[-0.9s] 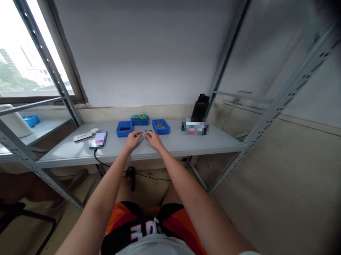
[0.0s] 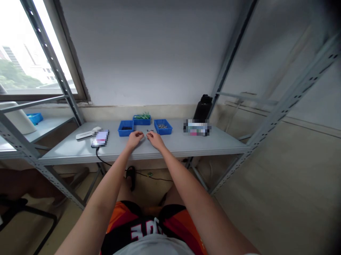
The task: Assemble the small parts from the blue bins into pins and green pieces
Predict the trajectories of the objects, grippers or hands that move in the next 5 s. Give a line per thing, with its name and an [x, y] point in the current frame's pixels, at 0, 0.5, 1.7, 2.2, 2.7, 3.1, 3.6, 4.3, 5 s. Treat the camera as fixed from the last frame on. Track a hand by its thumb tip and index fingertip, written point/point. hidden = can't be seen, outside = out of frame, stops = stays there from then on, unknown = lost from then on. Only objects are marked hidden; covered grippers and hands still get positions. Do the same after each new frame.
small dark pin: [142, 134] [143, 135] [142, 132] [143, 135] [142, 132] [143, 134] [142, 132] [141, 132] [135, 131]
left hand: [143, 135]/[144, 135] [144, 137]/[145, 137] [142, 133]/[144, 133] [144, 136]/[145, 137] [142, 133]/[143, 133] [143, 136]/[144, 136] [142, 134]/[143, 134] [141, 133]/[142, 134] [135, 133]/[136, 130]

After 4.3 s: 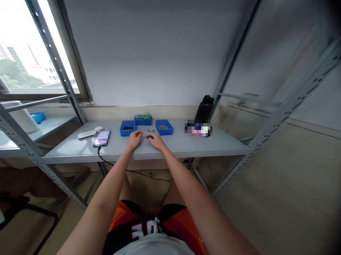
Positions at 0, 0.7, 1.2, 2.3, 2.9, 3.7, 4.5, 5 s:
left hand: [143, 133]/[144, 134] [137, 133]/[137, 130] unknown
right hand: [149, 138]/[145, 138] [153, 137]/[150, 133] [152, 133]/[151, 133] [149, 135]/[147, 135] [150, 133]/[149, 134] [147, 136]/[146, 137] [149, 134]/[147, 135] [150, 133]/[148, 134]

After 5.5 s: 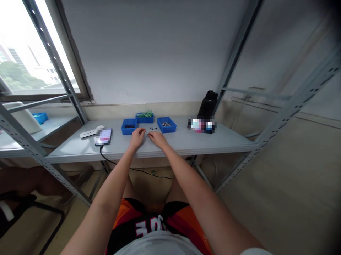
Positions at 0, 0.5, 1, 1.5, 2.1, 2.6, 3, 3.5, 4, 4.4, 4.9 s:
left hand: [144, 131]/[146, 131] [146, 135]/[148, 136] [143, 131]/[144, 132] [143, 133]/[145, 134] [143, 131]/[144, 132] [142, 131]/[143, 132] [142, 131]/[143, 132] [137, 132]/[138, 132] [142, 133]/[143, 134] [139, 131]/[141, 132] [147, 134]/[147, 134]
right hand: [148, 135]/[147, 137] [152, 130]/[150, 130] [149, 135]/[147, 137] [151, 131]/[149, 132] [150, 134]/[149, 134] [152, 133]/[148, 132] [152, 135]/[146, 135] [159, 129]/[161, 120] [153, 134]/[151, 133] [153, 135]/[150, 133] [150, 135]/[149, 133]

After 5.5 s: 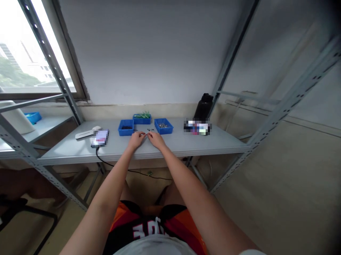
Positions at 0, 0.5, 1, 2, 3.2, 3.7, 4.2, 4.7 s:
small dark pin: [146, 134] [146, 133] [142, 131] [146, 134] [145, 133] [147, 133] [137, 128] hidden
left hand: [145, 135]/[146, 135] [145, 134]/[146, 134] [144, 133]/[144, 134] [146, 136]/[146, 136] [144, 134]/[146, 134] [147, 135]/[147, 133] [137, 128]/[138, 127] [141, 129]/[143, 131]

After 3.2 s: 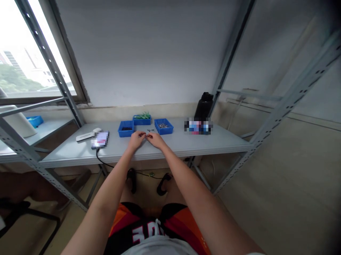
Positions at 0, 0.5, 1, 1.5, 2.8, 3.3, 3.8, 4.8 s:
small dark pin: [145, 134] [147, 134] [137, 129] hidden hidden hidden hidden hidden
left hand: [144, 135]/[146, 134] [147, 136]/[147, 134] [137, 129]/[138, 128] [141, 130]/[143, 132] [144, 134]/[145, 133] [145, 134]/[147, 134] [146, 132]/[147, 132] [147, 134]/[149, 134]
right hand: [146, 137]/[145, 138] [147, 136]/[145, 136] [149, 132]/[148, 131] stops

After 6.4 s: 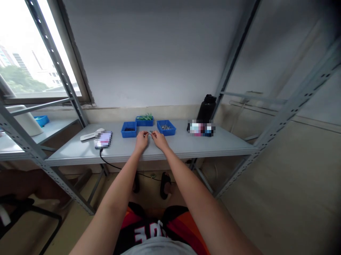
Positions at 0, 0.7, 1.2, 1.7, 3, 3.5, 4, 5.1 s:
small dark pin: [148, 132] [149, 132] [151, 133] [151, 132] [138, 135] [137, 136] [141, 136] [141, 137]
left hand: [148, 134]/[150, 133] [149, 132]/[151, 133] [152, 133]/[153, 133] [149, 132]/[150, 131] [138, 138]/[139, 136] [138, 138]/[139, 136] [141, 140]/[143, 138] [142, 139]/[143, 139]
right hand: [152, 135]/[151, 135] [153, 133]/[151, 133] [151, 136]/[149, 136] [151, 135]/[150, 133] [150, 135]/[150, 136] [153, 135]/[149, 136] [144, 138]/[141, 135] [141, 138]/[142, 134]

